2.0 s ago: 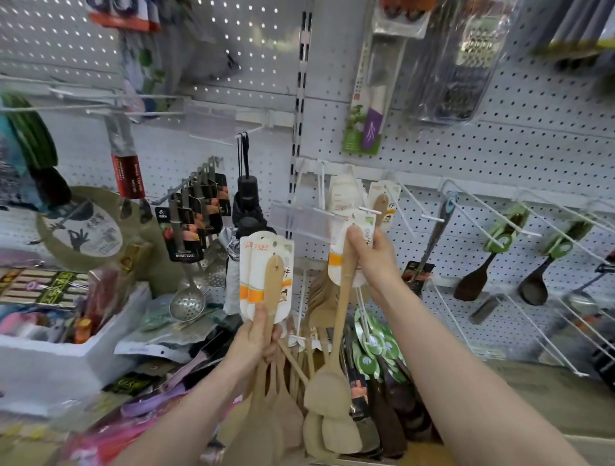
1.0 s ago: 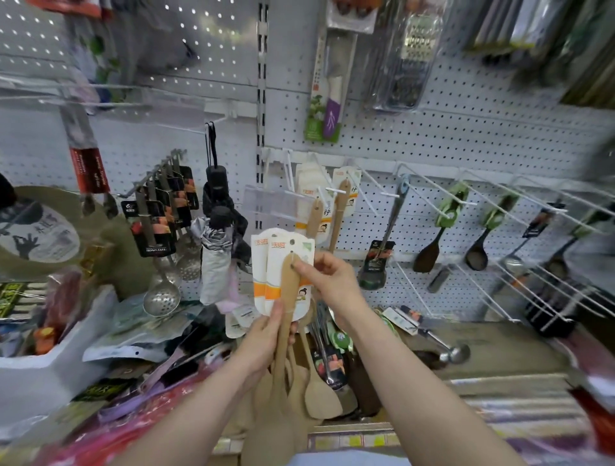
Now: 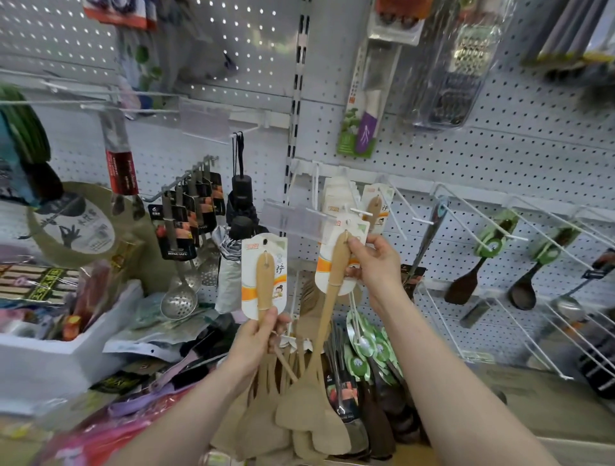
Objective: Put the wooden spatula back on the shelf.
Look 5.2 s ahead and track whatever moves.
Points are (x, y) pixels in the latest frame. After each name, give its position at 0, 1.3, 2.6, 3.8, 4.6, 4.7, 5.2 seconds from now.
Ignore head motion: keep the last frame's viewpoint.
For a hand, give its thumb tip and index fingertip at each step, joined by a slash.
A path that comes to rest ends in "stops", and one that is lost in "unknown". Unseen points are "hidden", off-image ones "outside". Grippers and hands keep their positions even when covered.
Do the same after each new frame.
wooden spatula with card label: (263, 344) (325, 341) (326, 284) (330, 276) stops
wooden spatula with card label: hidden hidden hidden hidden (306, 401) (305, 406) (263, 446)
left hand: (273, 308)/(290, 324) (327, 342)/(338, 340) (314, 312)/(316, 290) (270, 396)/(274, 379) (272, 394)/(274, 381) (273, 395)/(274, 383) (242, 414)/(247, 414)
right hand: (350, 239)/(353, 240) (359, 243)/(353, 247) (351, 249)/(360, 244) (293, 386)/(311, 368) (294, 394)/(301, 373) (293, 404)/(301, 379) (242, 465)/(252, 419)

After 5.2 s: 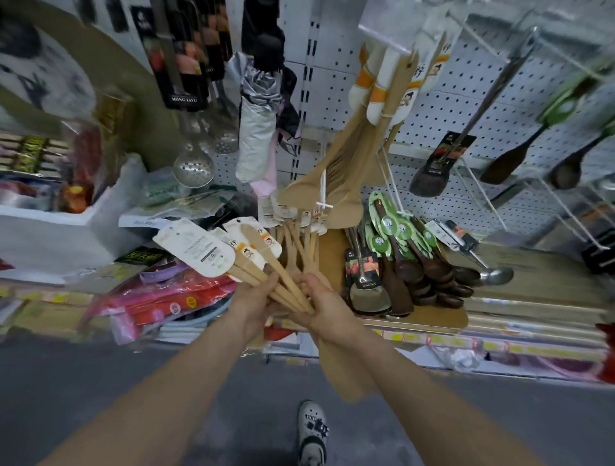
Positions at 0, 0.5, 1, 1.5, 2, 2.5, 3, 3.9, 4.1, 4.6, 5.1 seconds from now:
wooden spatula with card label: (303, 303) (206, 266) (226, 227) (404, 212) (403, 203) (374, 187) (370, 130) hidden hidden hidden hidden
wooden spatula with card label: hidden hidden (204, 210) (276, 190) (290, 197) (288, 192) (275, 208) (400, 202) (403, 188) (403, 176) (383, 148)
wooden spatula with card label: (269, 288) (166, 247) (191, 191) (260, 176) (269, 179) (267, 184) (253, 189) (321, 192) (309, 191) stops
left hand: (279, 277)/(283, 277) (196, 244)/(195, 229) (201, 170)/(219, 171) (271, 139)/(283, 140) (281, 156)/(292, 153) (279, 160)/(290, 156) (269, 170)/(282, 177) (337, 179)/(354, 182) (326, 173)/(344, 181) (326, 170)/(342, 177) (325, 154)/(338, 173)
right hand: (285, 317)/(290, 281) (201, 236)/(220, 215) (261, 84)/(253, 97) (443, 125)/(422, 138) (433, 88)/(425, 101) (410, 84)/(396, 97) (374, 96)/(370, 111) (441, 75)/(424, 78) (443, 61)/(428, 62) (441, 53)/(427, 58) (426, 45)/(446, 66)

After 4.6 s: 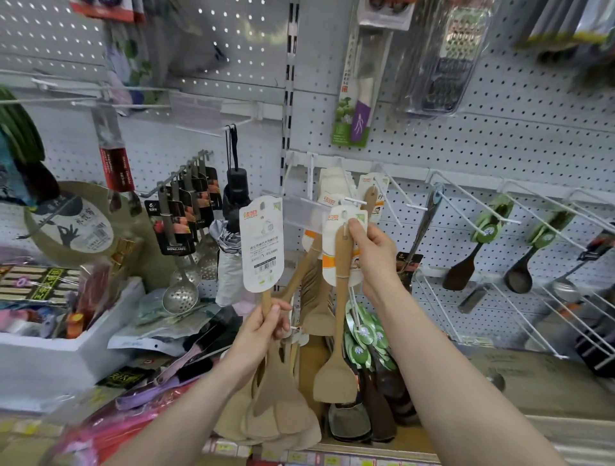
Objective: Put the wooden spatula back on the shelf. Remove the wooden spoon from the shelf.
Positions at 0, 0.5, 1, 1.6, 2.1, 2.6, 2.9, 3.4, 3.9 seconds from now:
wooden spatula with card label: (339, 309) (326, 283) (322, 287) hidden hidden hidden hidden hidden hidden
wooden spatula with card label: (267, 322) (262, 324) (280, 350) (327, 332) (325, 304) (328, 276) stops
left hand: (277, 306)/(291, 310) (270, 299)/(288, 308) (284, 333)/(295, 345) (324, 332)/(337, 317) (322, 305)/(329, 287) (280, 335)/(285, 317) (260, 345)/(262, 322) (250, 381)/(253, 375) (258, 382)/(253, 381)
right hand: (353, 223)/(345, 224) (346, 214)/(364, 224) (312, 261)/(305, 267) (358, 229)/(352, 237) (351, 209)/(349, 224) (333, 298)/(335, 293) (317, 331)/(313, 326) (284, 372)/(285, 365) (268, 371)/(281, 363)

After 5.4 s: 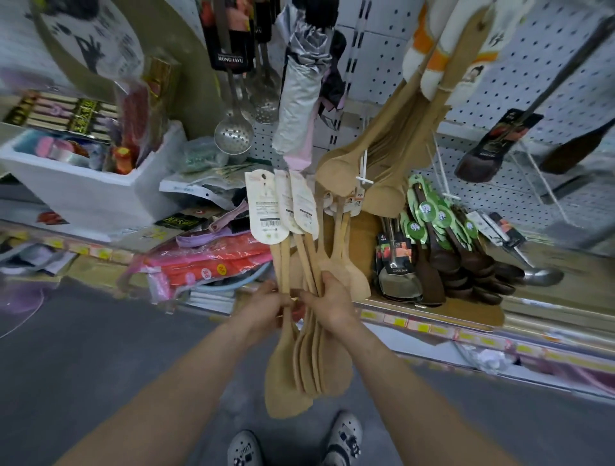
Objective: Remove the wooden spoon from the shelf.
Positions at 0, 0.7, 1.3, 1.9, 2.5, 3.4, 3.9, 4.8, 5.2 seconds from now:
flat wooden turner with card label: hidden hidden (610, 274) (552, 208) (522, 173) (512, 96) hidden hidden hidden
flat wooden turner with card label: hidden hidden hidden hidden hidden hidden (496, 208) (527, 204) (524, 187)
flat wooden turner with card label: (303, 298) (393, 311) (509, 313) (459, 231) (443, 204) (445, 190) (474, 217) (456, 205) (448, 198)
left hand: (296, 306)/(297, 292) (402, 291)/(399, 271) (547, 308)/(524, 289) (511, 252)/(476, 232) (489, 213)/(464, 201) (485, 198)/(460, 191) (542, 221)/(501, 184) (505, 196)/(479, 191) (490, 191)/(470, 195)
right hand: (302, 290)/(309, 280) (408, 312)/(395, 278) outside/(598, 248) (555, 188)/(547, 192) (525, 155)/(518, 160) (516, 122)/(516, 115) (488, 175)/(508, 172) (542, 170)/(524, 174) (534, 153)/(517, 161)

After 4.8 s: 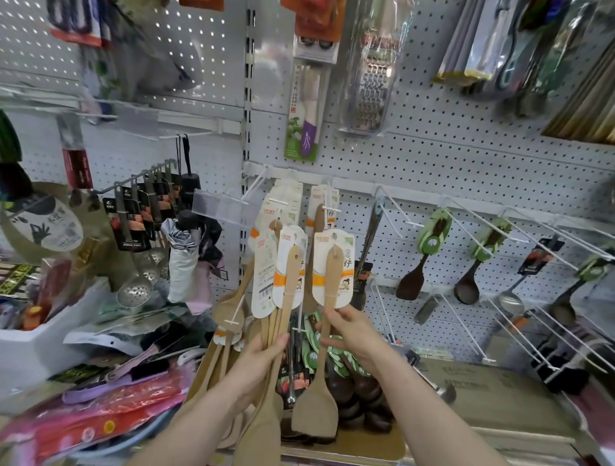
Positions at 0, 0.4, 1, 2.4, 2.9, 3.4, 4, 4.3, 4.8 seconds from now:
flat wooden turner with card label: (324, 334) (329, 321) (318, 269) hidden hidden hidden hidden hidden hidden
flat wooden turner with card label: (279, 346) (280, 340) (275, 319) (305, 340) (321, 313) (315, 267) (311, 267) hidden hidden
flat wooden turner with card label: hidden hidden hidden (279, 336) (267, 330) (273, 319) (275, 330) (279, 344) (305, 345)
flat wooden turner with card label: (265, 341) (267, 335) (261, 317) (265, 335) (252, 332) (261, 319) (262, 329) (266, 342) (249, 340)
left hand: (289, 333)/(290, 327) (289, 328)/(290, 330) (280, 311)/(283, 321) (281, 318)/(291, 327) (266, 315)/(276, 327) (275, 304)/(285, 316) (276, 315)/(287, 323) (279, 326)/(293, 338) (263, 318)/(278, 325)
right hand: (326, 310)/(320, 313) (327, 298)/(323, 302) (317, 254)/(314, 266) (324, 265)/(329, 262) (333, 259)/(336, 256) (328, 233)/(331, 232) (317, 243)/(306, 254) (313, 256)/(310, 264) (333, 254)/(331, 262)

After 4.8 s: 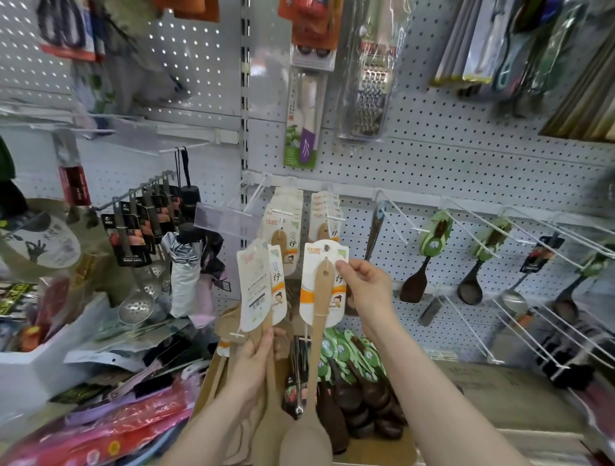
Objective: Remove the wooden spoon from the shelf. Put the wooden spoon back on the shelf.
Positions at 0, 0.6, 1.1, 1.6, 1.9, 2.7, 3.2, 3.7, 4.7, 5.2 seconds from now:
flat wooden turner with card label: (314, 357) (326, 313) (322, 278) hidden hidden hidden hidden hidden hidden hidden
flat wooden turner with card label: (272, 360) (258, 341) (266, 327) (285, 342) (294, 349) (333, 306) (331, 301) hidden hidden hidden
flat wooden turner with card label: (258, 354) (248, 337) (255, 327) (272, 341) (272, 346) (270, 325) (280, 312) (297, 332) (321, 309) (321, 275)
left hand: (270, 330)/(286, 337) (264, 315)/(272, 331) (270, 304)/(279, 325) (290, 321)/(298, 343) (292, 322)/(302, 330) (276, 305)/(292, 315) (280, 297)/(299, 307) (302, 319)/(311, 323) (322, 306)/(323, 287) (305, 319)/(305, 296)
right hand: (338, 263)/(336, 270) (342, 246)/(340, 251) (337, 230)/(345, 229) (325, 243)/(311, 256) (330, 256)/(323, 261) (338, 236)/(336, 244) (338, 230)/(334, 238) (341, 240)/(332, 253) (336, 226)/(341, 234) (337, 233)/(345, 233)

